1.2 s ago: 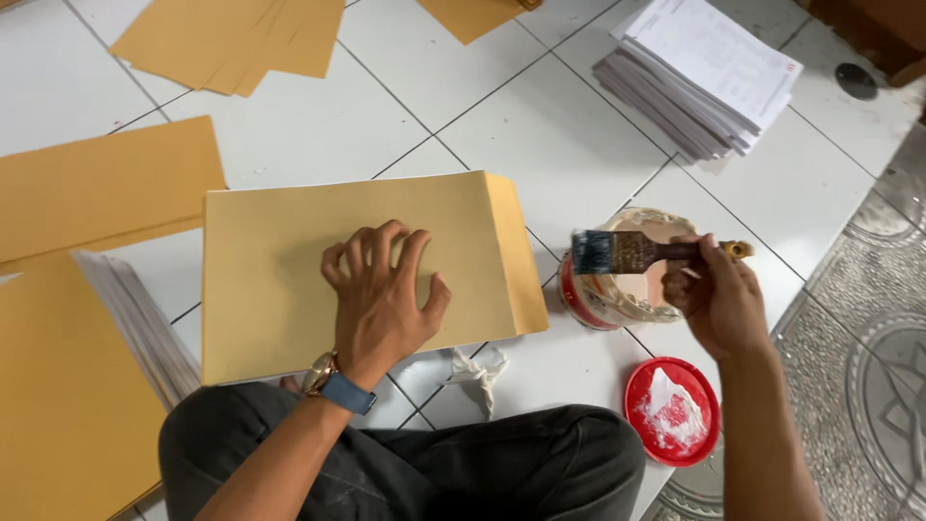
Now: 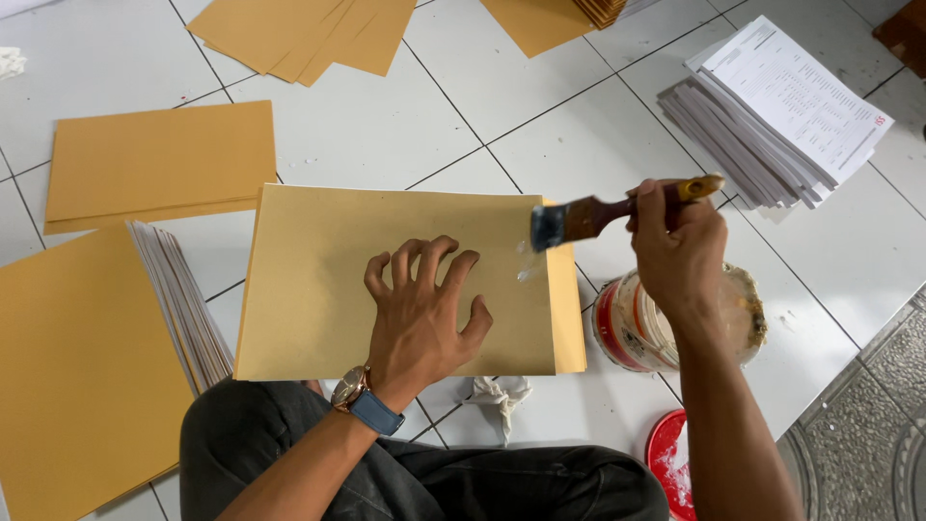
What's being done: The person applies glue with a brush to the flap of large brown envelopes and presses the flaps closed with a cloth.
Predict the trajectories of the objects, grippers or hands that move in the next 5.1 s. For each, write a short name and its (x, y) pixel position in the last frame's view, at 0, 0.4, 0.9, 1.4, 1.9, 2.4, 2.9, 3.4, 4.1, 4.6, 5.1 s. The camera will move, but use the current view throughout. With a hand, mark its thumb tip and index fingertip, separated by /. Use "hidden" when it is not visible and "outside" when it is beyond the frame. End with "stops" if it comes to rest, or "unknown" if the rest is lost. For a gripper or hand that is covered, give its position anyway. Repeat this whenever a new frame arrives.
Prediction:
wooden-handled glue brush: (603, 213) (587, 194) (569, 316) (587, 175) (588, 269) (572, 316) (575, 399) (595, 337) (583, 198) (748, 292) (671, 489)
right hand: (649, 188)/(631, 202) (641, 161)/(620, 176) (591, 349)/(572, 325) (606, 175)/(603, 189) (608, 297)/(594, 276) (597, 353)/(574, 326) (612, 407)/(590, 394) (655, 315)/(634, 339) (633, 174)/(609, 194) (822, 308)/(793, 309) outside/(653, 500)

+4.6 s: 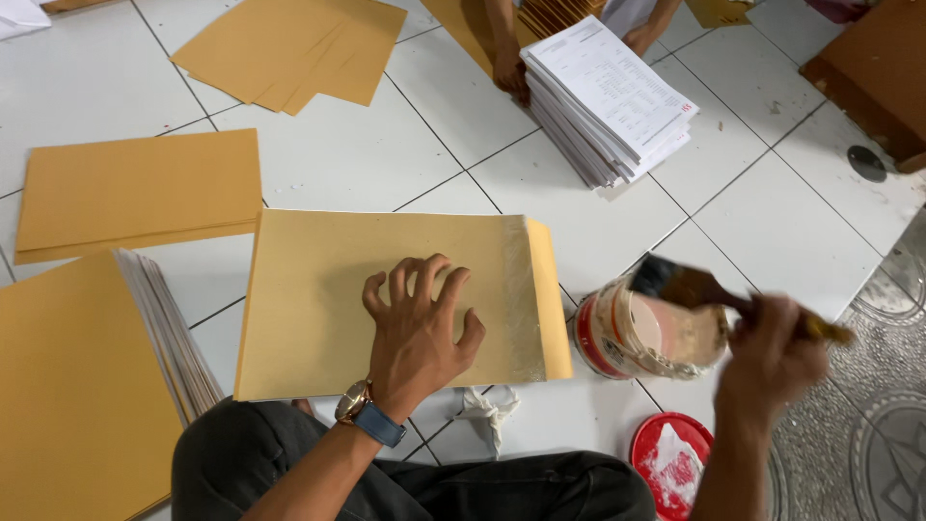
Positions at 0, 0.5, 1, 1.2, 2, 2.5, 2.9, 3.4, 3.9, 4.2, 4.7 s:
wooden-handled glue brush: (719, 295) (660, 490) (665, 499) stops
small crumpled white cloth: (491, 411) (491, 411) (491, 411) (491, 411) (491, 411) (491, 411) (491, 411) (491, 411) (490, 401) (503, 399) (532, 275)
left hand: (468, 317)/(466, 281) (471, 314)/(471, 285) (470, 317)/(471, 287) (470, 315)/(470, 286) (470, 318)/(470, 283) (477, 294)/(477, 285) (490, 286)/(524, 262) (484, 295)/(518, 291) (476, 296)/(507, 295) (473, 295)/(505, 295) (487, 294)/(509, 293)
right hand: (783, 307)/(758, 309) outside/(644, 502) (570, 404)/(547, 385) (573, 402)/(546, 386) (572, 385)/(555, 381) (559, 326)/(553, 312) (522, 328)/(519, 309) (521, 327)/(518, 309) (469, 414)/(484, 399) (513, 409)/(516, 403) (539, 283)/(538, 286)

